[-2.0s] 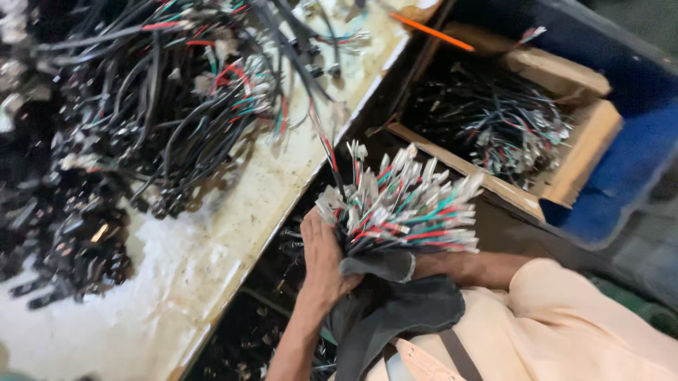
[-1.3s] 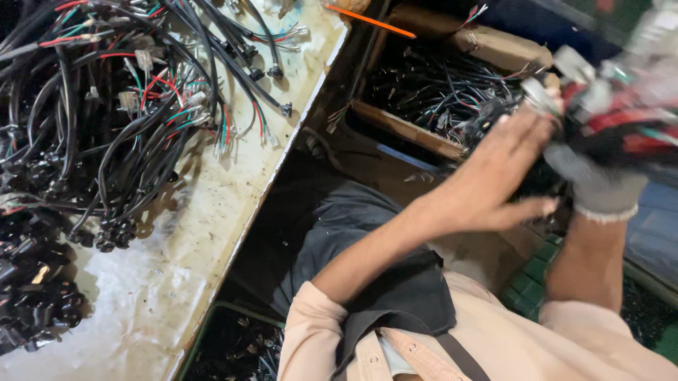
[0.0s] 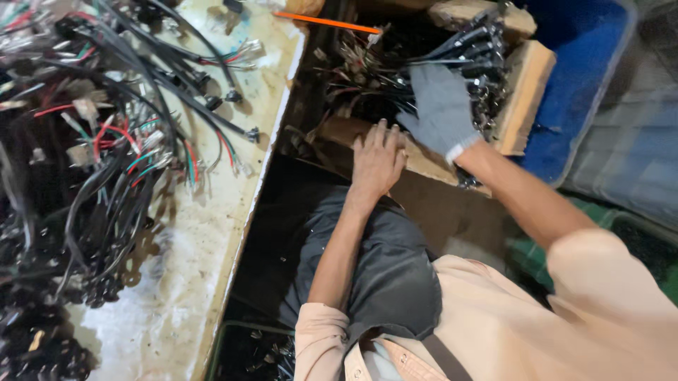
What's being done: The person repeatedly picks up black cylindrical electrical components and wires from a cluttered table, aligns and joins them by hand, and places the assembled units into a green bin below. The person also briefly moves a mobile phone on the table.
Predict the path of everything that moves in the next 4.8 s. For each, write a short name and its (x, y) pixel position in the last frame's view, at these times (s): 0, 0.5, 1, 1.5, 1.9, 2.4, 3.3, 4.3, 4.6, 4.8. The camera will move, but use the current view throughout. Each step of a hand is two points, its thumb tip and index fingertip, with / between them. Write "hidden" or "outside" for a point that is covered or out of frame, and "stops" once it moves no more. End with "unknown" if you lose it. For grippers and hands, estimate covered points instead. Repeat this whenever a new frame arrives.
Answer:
bundle of assembled switch cables: (429, 79) (401, 87) stops
bunch of black wires with connectors: (191, 85) (191, 85) (191, 85) (191, 85) (191, 85) (200, 36) (230, 12) outside outside outside
left hand: (409, 147)/(399, 116) (414, 146)/(401, 126) (409, 145)/(398, 126) (381, 161)/(378, 139) (150, 176)/(91, 160) (203, 177)/(164, 157) (219, 166)/(177, 143) (206, 170)/(163, 148) stops
right hand: (397, 120)/(415, 74) (478, 138)/(459, 115) (425, 47)/(430, 25) (328, 2)/outside (169, 103)/(135, 12) (174, 42)/outside (186, 14)/outside outside outside outside

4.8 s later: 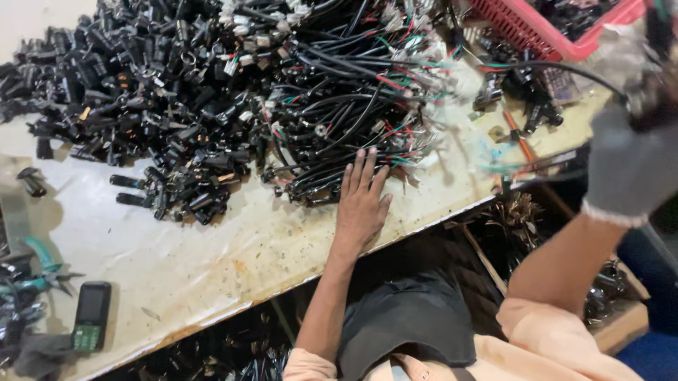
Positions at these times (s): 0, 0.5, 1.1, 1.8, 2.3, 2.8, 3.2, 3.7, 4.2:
bunch of black wires with connectors: (641, 95) (544, 136) (420, 212) (398, 168) (428, 148) (535, 182) (383, 168) (354, 182) (344, 212)
left hand: (391, 197)/(386, 166) (378, 199)/(349, 157) (279, 196)/(278, 183) (326, 199)/(307, 178) (345, 190)/(340, 187) (348, 189)/(339, 178) (362, 204)/(352, 173) (380, 214)/(367, 187) (331, 214)/(348, 206)
right hand: (594, 119)/(604, 111) (512, 137)/(520, 110) (410, 210)/(403, 189) (394, 189)/(375, 172) (425, 169)/(414, 151) (501, 183)/(503, 156) (367, 177)/(354, 160) (357, 189)/(349, 167) (424, 191)/(401, 195)

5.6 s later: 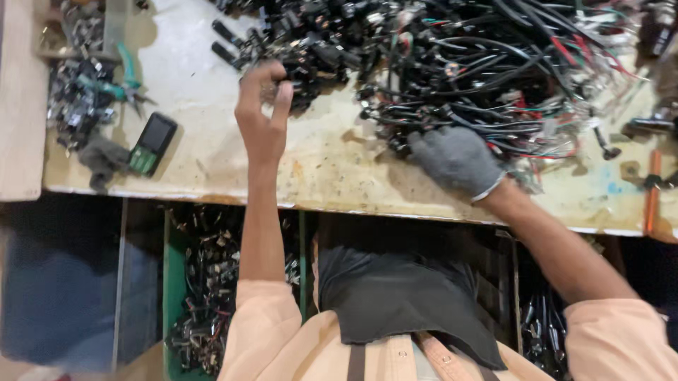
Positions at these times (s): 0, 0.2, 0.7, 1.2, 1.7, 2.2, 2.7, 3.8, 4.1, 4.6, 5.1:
heap of black cylindrical switches: (297, 37) (297, 37) (297, 37) outside outside outside (299, 60) (289, 132) stops
black cylindrical switch: hidden hidden hidden hidden hidden hidden hidden (391, 207) (367, 211) (380, 225) (382, 216)
black wire with connector: hidden hidden hidden hidden hidden hidden hidden hidden (436, 219) (512, 232) (497, 224)
left hand: (290, 84)/(281, 69) (324, 72)/(293, 39) outside outside outside outside (260, 17)/outside (385, 207)/(397, 186) (372, 220)/(376, 195) (391, 234)/(389, 211) (393, 219)/(389, 202)
right hand: (415, 161)/(411, 138) (424, 149)/(418, 130) (297, 134)/(291, 119) (284, 152)/(280, 131) (284, 155)/(275, 125) (275, 154)/(261, 120) (292, 155)/(286, 133) unknown

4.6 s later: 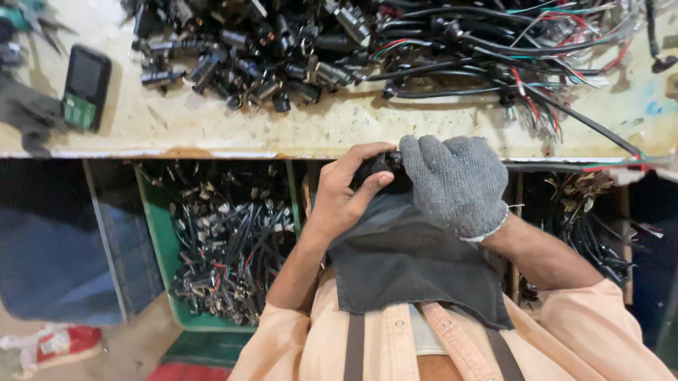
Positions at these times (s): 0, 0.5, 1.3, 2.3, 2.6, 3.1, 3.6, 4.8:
black cylindrical switch: (376, 167) (377, 154) (397, 188) hidden hidden hidden hidden hidden
black wire with connector: (535, 167) (513, 157) (478, 172) hidden hidden hidden hidden hidden
black cylindrical switch: hidden hidden hidden (289, 88) (386, 165) (400, 190) hidden hidden
black wire with connector: hidden hidden hidden (590, 172) (451, 178) (468, 205) hidden hidden
black wire with connector: hidden hidden hidden hidden (433, 67) (433, 67) (433, 67) (465, 174)
left hand: (390, 176)/(387, 149) (390, 157)/(386, 137) (411, 204)/(410, 169) (309, 102)/(295, 62) (398, 175)/(395, 145) (411, 210)/(412, 175) (398, 241)/(409, 224) (344, 102)/(323, 72)
right hand: (419, 174)/(405, 138) (404, 161)/(401, 140) (425, 198)/(428, 186) (655, 110)/outside (424, 165)/(418, 157) (441, 213)/(433, 202) (397, 140)/(398, 113) (451, 154)/(442, 147)

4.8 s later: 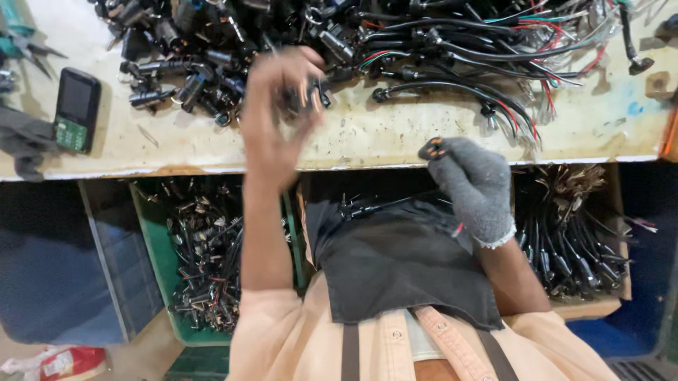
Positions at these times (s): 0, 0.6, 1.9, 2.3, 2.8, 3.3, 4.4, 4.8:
black cylindrical switch: (300, 95) (386, 198) hidden hidden hidden hidden hidden hidden
black cylindrical switch: hidden hidden (366, 165) (379, 175) (390, 195) (394, 191) (367, 206) hidden
black wire with connector: hidden hidden (437, 208) (440, 207) (471, 232) (476, 240) (427, 223) hidden
black wire with connector: hidden hidden hidden (473, 92) (473, 92) (473, 92) (473, 92) (463, 130)
left hand: (329, 115)/(306, 87) (400, 210)/(401, 176) (373, 170)/(373, 140) (381, 178)/(383, 159) (394, 198)/(399, 173) (396, 189)/(403, 177) (382, 221)/(379, 206) (342, 88)/(352, 70)
right hand: (439, 161)/(430, 154) (410, 207)/(421, 202) (411, 162)/(415, 153) (407, 180)/(410, 172) (410, 200)/(409, 192) (420, 195)/(422, 203) (403, 190)/(409, 184) (517, 75)/(487, 78)

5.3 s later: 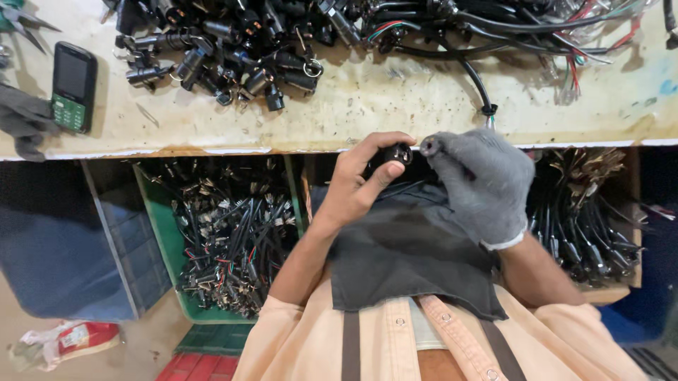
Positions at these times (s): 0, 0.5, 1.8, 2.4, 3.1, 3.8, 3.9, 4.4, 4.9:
black cylindrical switch: (392, 159) (405, 185) hidden hidden hidden hidden hidden hidden hidden
black wire with connector: (466, 159) (478, 173) hidden hidden hidden hidden hidden hidden hidden
black cylindrical switch: hidden hidden (331, 25) (342, 155) (398, 164) (396, 176) (398, 175) (407, 199) hidden
black wire with connector: (456, 55) (456, 55) (422, 116) (408, 57) (404, 55) (398, 93) (399, 98) (400, 116) (410, 189)
left hand: (403, 167)/(407, 143) (418, 202)/(418, 160) (349, 53)/(362, 30) (344, 167)/(350, 140) (402, 171)/(409, 155) (412, 184)/(403, 157) (411, 187)/(401, 161) (419, 219)/(416, 166) (320, 119)/(336, 95)
right hand: (436, 154)/(438, 143) (438, 197)/(439, 187) (451, 70)/(448, 68) (515, 108)/(516, 92) (454, 113)/(453, 99) (413, 174)/(426, 153) (413, 176)/(422, 164) (441, 188)/(442, 191) (403, 57)/(408, 42)

